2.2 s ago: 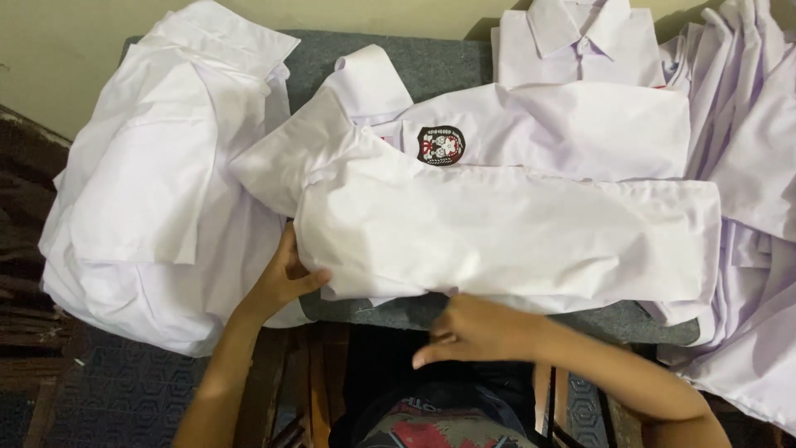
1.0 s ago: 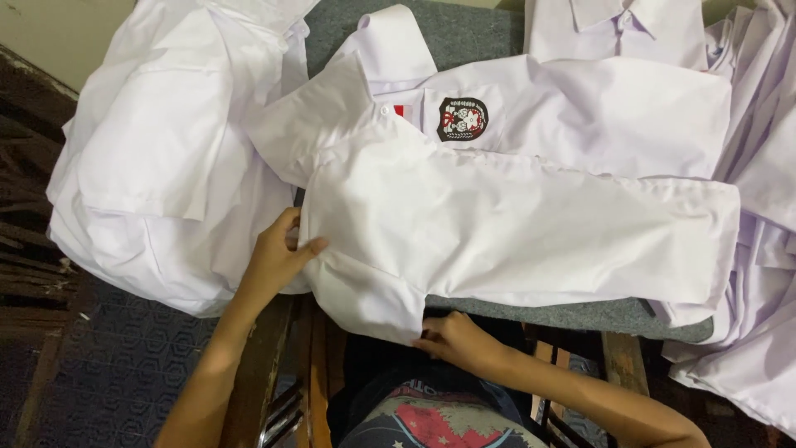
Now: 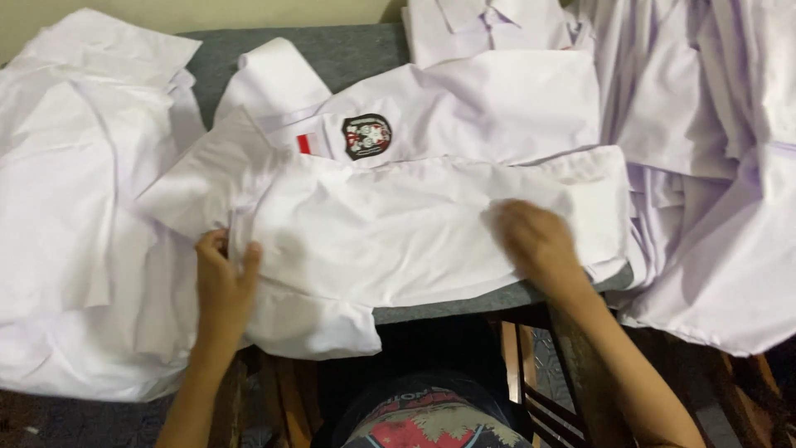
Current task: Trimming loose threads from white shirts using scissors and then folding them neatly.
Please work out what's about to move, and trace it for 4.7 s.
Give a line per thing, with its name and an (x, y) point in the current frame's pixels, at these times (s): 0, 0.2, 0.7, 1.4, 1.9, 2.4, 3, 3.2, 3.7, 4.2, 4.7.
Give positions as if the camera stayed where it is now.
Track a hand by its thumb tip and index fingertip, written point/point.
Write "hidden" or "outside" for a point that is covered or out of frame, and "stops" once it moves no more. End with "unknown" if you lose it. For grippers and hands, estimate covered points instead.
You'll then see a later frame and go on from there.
left hand: (256, 246)/(219, 231) (239, 242)/(230, 242) (184, 233)/(181, 237) (235, 276)/(225, 270) (243, 291)/(213, 300) (281, 238)/(272, 209) (270, 226)/(253, 218) (272, 225)/(256, 224) (284, 224)/(263, 225) (280, 225)/(262, 221) (259, 239)/(253, 238)
right hand: (492, 234)/(487, 217) (623, 218)/(645, 207) (664, 224)/(665, 226) (617, 289)/(641, 306) (614, 267)/(620, 272) (585, 212)/(604, 217) (602, 208)/(605, 199) (582, 222)/(581, 228) (534, 251)/(544, 235) (587, 252)/(628, 217) (618, 218)/(639, 196)

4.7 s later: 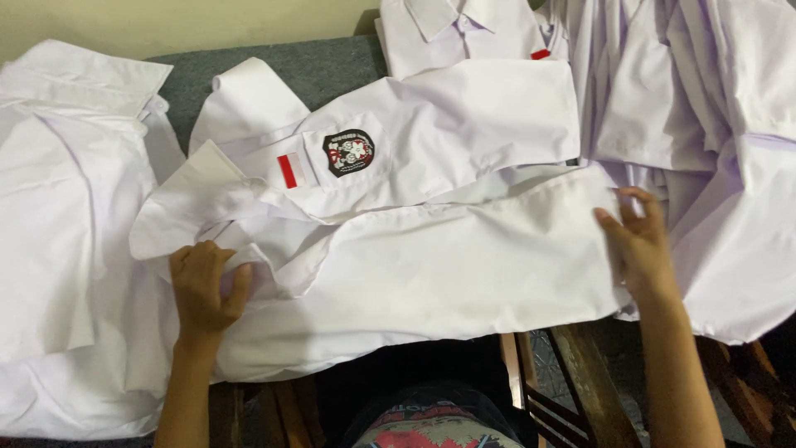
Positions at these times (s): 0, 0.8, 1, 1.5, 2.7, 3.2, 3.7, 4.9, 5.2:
white short-sleeved shirt with pocket badge: (386, 214) (390, 216) (392, 216) (396, 228) (399, 225) (396, 225) (397, 225) (384, 224) (386, 227)
left hand: (244, 264)/(237, 263) (239, 200)/(228, 155) (200, 213)/(207, 206) (174, 266)/(218, 274) (352, 129)/(346, 115) (347, 119)/(339, 115) (221, 120)/(221, 108) (196, 77)/(227, 96) (219, 113)/(213, 124)
right hand: (603, 217)/(621, 194) (559, 154)/(558, 111) (581, 137)/(581, 118) (579, 201)/(560, 166) (554, 78)/(554, 65) (506, 83)/(525, 80) (376, 168)/(359, 130) (259, 45)/(269, 42) (227, 29)/(229, 15)

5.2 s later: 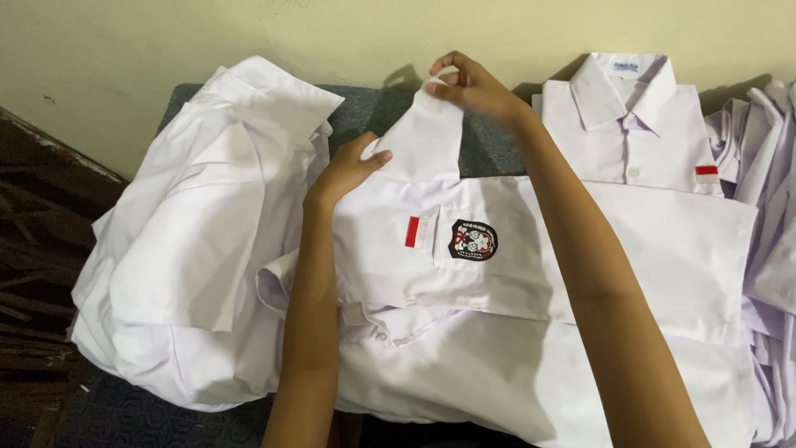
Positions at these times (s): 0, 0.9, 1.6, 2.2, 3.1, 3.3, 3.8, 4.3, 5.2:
white short-sleeved shirt with pocket badge: (510, 299) (508, 296) (509, 298) (511, 296) (495, 290) (504, 294) (512, 278) (511, 283) (509, 294)
left hand: (389, 152)/(377, 159) (364, 144)/(356, 162) (353, 146)/(349, 157) (354, 146)/(349, 152) (352, 142)/(342, 149) (366, 143)/(350, 157) (363, 114)/(350, 124) (373, 158)/(370, 144) (320, 292)/(305, 282)
right hand: (427, 88)/(431, 76) (444, 105)/(451, 112) (386, 151)/(379, 131) (384, 222)/(373, 192) (671, 235)/(683, 201) (712, 212)/(743, 193) (760, 163)/(783, 162) (729, 223)/(737, 213) (673, 338)/(671, 311)

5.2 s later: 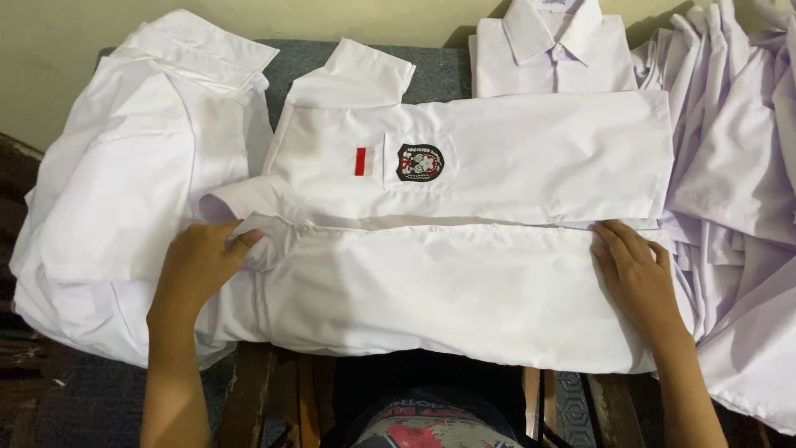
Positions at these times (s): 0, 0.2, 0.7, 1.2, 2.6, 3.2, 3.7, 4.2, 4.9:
left hand: (259, 235)/(247, 231) (262, 244)/(251, 220) (263, 210)/(283, 180) (264, 164)/(234, 172) (305, 240)/(292, 235) (375, 274)/(386, 238) (351, 269)/(360, 233) (348, 267)/(360, 236) (370, 285)/(369, 244)
right hand: (598, 250)/(596, 225) (622, 242)/(621, 224) (635, 192)/(633, 184) (647, 185)/(642, 184) (527, 264)/(519, 250) (533, 263)/(526, 232) (629, 251)/(630, 218) (571, 318)/(565, 283) (628, 302)/(665, 262)

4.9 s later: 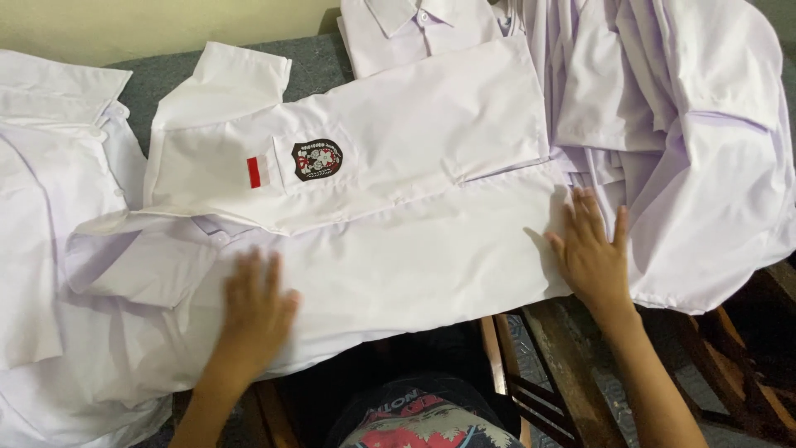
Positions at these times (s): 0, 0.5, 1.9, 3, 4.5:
left hand: (297, 296)/(282, 256) (485, 270)/(484, 232) (187, 269)/(168, 231) (210, 251)/(185, 233) (196, 236)/(187, 260)
right hand: (537, 242)/(557, 198) (520, 240)/(517, 207) (332, 229)/(319, 216) (227, 241)/(222, 217) (222, 229)/(246, 235)

